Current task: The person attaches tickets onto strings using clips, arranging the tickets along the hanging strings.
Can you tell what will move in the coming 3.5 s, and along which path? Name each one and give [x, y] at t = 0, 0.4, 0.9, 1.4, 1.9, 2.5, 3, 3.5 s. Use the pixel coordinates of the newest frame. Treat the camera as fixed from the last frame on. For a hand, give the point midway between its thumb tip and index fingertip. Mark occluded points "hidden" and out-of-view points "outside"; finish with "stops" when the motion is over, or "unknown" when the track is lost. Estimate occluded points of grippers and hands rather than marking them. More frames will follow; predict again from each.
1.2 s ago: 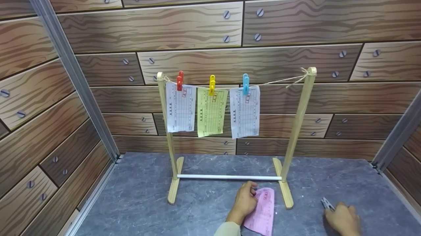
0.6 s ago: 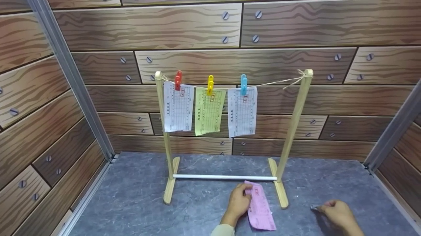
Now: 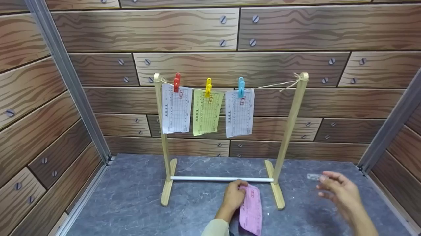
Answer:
pink paper ticket: [251, 210] [255, 182] [261, 143] [267, 107] [274, 109] [275, 112] [274, 114] [271, 114]
gray clothespin: [315, 177] [312, 161] [311, 126] [324, 104] [321, 99] [281, 82] [271, 84] [270, 82]
right hand: [323, 177] [317, 156] [315, 128] [328, 107] [326, 101] [286, 81] [275, 82] [278, 75]

